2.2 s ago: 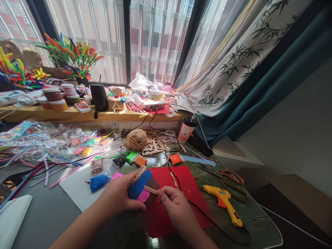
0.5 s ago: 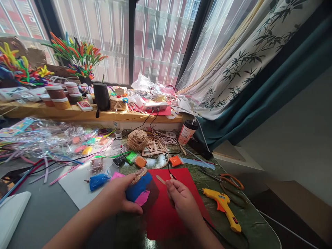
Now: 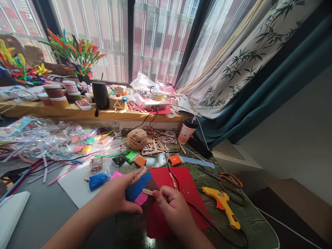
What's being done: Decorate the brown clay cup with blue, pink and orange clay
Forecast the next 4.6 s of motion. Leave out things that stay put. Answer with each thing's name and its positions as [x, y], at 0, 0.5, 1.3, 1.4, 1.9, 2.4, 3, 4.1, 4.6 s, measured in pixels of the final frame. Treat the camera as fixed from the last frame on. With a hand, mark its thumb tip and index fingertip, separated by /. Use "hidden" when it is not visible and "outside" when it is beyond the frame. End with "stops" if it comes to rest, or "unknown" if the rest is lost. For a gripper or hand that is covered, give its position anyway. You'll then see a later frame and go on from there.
wooden craft stick: [151, 193] [147, 204] [149, 200] [150, 199] [153, 198] [154, 196] [158, 192] [150, 196] [149, 194]
left hand: [141, 213]/[142, 179] [139, 218]/[143, 173] [143, 211]/[146, 176] [143, 209]/[146, 177] [142, 208]/[146, 176] [142, 211]/[147, 176] [141, 211]/[146, 179] [145, 208]/[147, 178] [144, 203]/[146, 179]
right hand: [154, 188]/[163, 204] [148, 202]/[159, 217] [150, 196]/[163, 205] [151, 195]/[163, 204] [154, 194]/[167, 202] [155, 193]/[168, 200] [157, 188]/[170, 193] [149, 192]/[164, 203] [148, 190]/[165, 202]

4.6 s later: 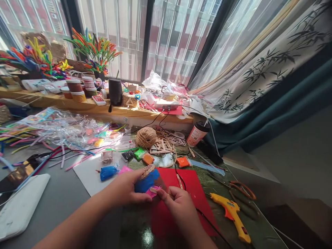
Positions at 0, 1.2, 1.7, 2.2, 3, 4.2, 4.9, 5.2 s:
wooden craft stick: [157, 192] [165, 186] [161, 187] [159, 192] [163, 191] [150, 198] [154, 197] [171, 190]
left hand: [151, 200]/[153, 177] [151, 199]/[153, 178] [152, 199]/[151, 180] [149, 207]/[149, 175] [150, 198]/[149, 167] [147, 172]/[150, 169] [145, 172]/[149, 173] [149, 183]/[147, 186]
right hand: [156, 187]/[172, 202] [170, 183]/[173, 202] [163, 185]/[168, 203] [162, 190]/[168, 208] [168, 193]/[169, 211] [152, 201]/[158, 219] [157, 200]/[163, 219] [176, 193]/[175, 211]

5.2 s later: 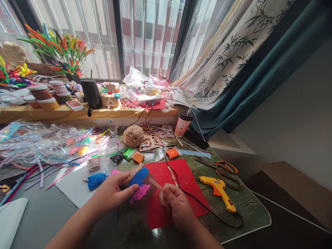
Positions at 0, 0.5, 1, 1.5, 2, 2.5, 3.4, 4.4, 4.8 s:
brown clay cup with colored patches: [139, 183] [140, 180] [140, 184] [144, 190] [140, 196] stops
wooden craft stick: [158, 185] [164, 182] [165, 194] stops
bright orange clay packet: [173, 153] [173, 153] [173, 153] [172, 156] [159, 155] [117, 165] [123, 163] [117, 171] [116, 170]
left hand: [139, 183]/[137, 186] [139, 193]/[144, 195] [138, 202]/[138, 164] [136, 202]/[137, 163] [119, 172]/[124, 171] [127, 176]/[125, 176] [127, 168]/[127, 173] [125, 173]/[124, 183] [123, 170]/[123, 181]
right hand: [164, 187]/[167, 203] [164, 181]/[173, 193] [176, 159]/[174, 155] [175, 150]/[176, 148] [165, 156]/[169, 157] [117, 174]/[126, 175] [130, 166]/[132, 173] [128, 172]/[133, 178] [127, 170]/[132, 177]

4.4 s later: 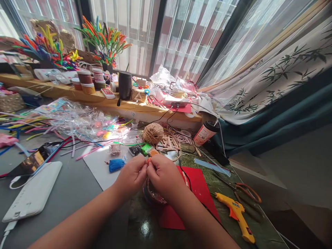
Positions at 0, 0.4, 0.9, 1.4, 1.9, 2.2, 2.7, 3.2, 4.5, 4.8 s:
wooden craft stick: [181, 197] [181, 197] [181, 197] [181, 197] [181, 197] [179, 192] [183, 181] [162, 178] [154, 190] [158, 187]
bright orange clay packet: [148, 160] [148, 160] [145, 161] [142, 168] [137, 160] [138, 157] [144, 167] [143, 175] [146, 186] [147, 179]
left hand: [147, 164]/[145, 174] [146, 161]/[144, 171] [140, 156]/[139, 166] [149, 170]/[146, 167] [147, 164]/[142, 157] [148, 162]/[142, 155] [152, 169]/[150, 164] [155, 178]/[153, 172] [163, 198]/[147, 185] [163, 194]/[150, 177]
right hand: [150, 164]/[155, 172] [150, 162]/[155, 170] [149, 158]/[150, 167] [150, 166]/[156, 173] [179, 186]/[182, 191] [182, 196]/[182, 201] [192, 186]/[185, 187] [171, 184]/[165, 184] [157, 187]/[156, 196] [162, 184]/[159, 190]

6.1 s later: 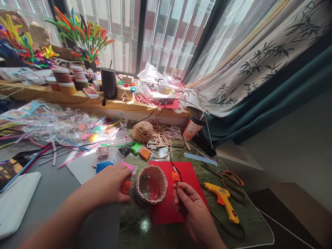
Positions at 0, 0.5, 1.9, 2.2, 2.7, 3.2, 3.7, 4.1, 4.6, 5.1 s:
brown clay cup with colored patches: [150, 186] [147, 185] [145, 183] [144, 181] [145, 183] stops
wooden craft stick: [177, 185] [178, 185] [164, 186] [163, 187] [168, 178] [156, 188] [162, 183] [167, 186] [169, 182] [164, 181]
left hand: [126, 198]/[132, 181] [149, 191]/[145, 188] [145, 181]/[137, 180] [143, 176]/[136, 175] [142, 179]/[134, 176] [143, 182]/[134, 178] [143, 183]/[133, 179] [140, 185]/[130, 178] [137, 177]/[130, 173] [139, 183]/[130, 177]
right hand: [177, 188]/[174, 187] [181, 182]/[171, 185] [166, 183]/[173, 192] [166, 184]/[170, 191] [170, 176]/[174, 186] [157, 183]/[162, 193] [165, 180]/[167, 190] [171, 182]/[175, 191] [173, 178]/[175, 189] [168, 178]/[170, 188]

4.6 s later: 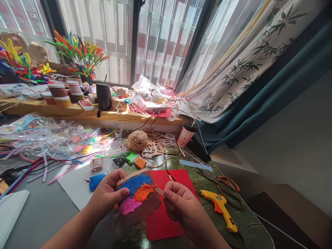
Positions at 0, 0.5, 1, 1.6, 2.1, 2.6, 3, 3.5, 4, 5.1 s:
brown clay cup with colored patches: [140, 197] [139, 197] [140, 195] [148, 191] [144, 190] [144, 190] [145, 194] [145, 193] [146, 194] [142, 185]
wooden craft stick: [161, 192] [157, 191] [166, 183] [168, 174] [166, 175] [148, 199] [149, 195] [153, 189] [159, 186] [151, 193]
left hand: [129, 189]/[123, 185] [132, 195]/[123, 189] [131, 193]/[126, 187] [141, 208]/[147, 197] [144, 211]/[148, 195] [146, 208]/[142, 199] [146, 213]/[145, 199] [146, 214]/[148, 197] [146, 217]/[148, 197] [144, 205]/[143, 198]
right hand: [165, 188]/[168, 199] [159, 188]/[163, 198] [170, 183]/[169, 189] [170, 178]/[162, 176] [168, 178]/[164, 179] [153, 197]/[155, 204] [158, 195]/[155, 202] [160, 186]/[160, 194] [165, 182]/[165, 190] [162, 191]/[160, 196]

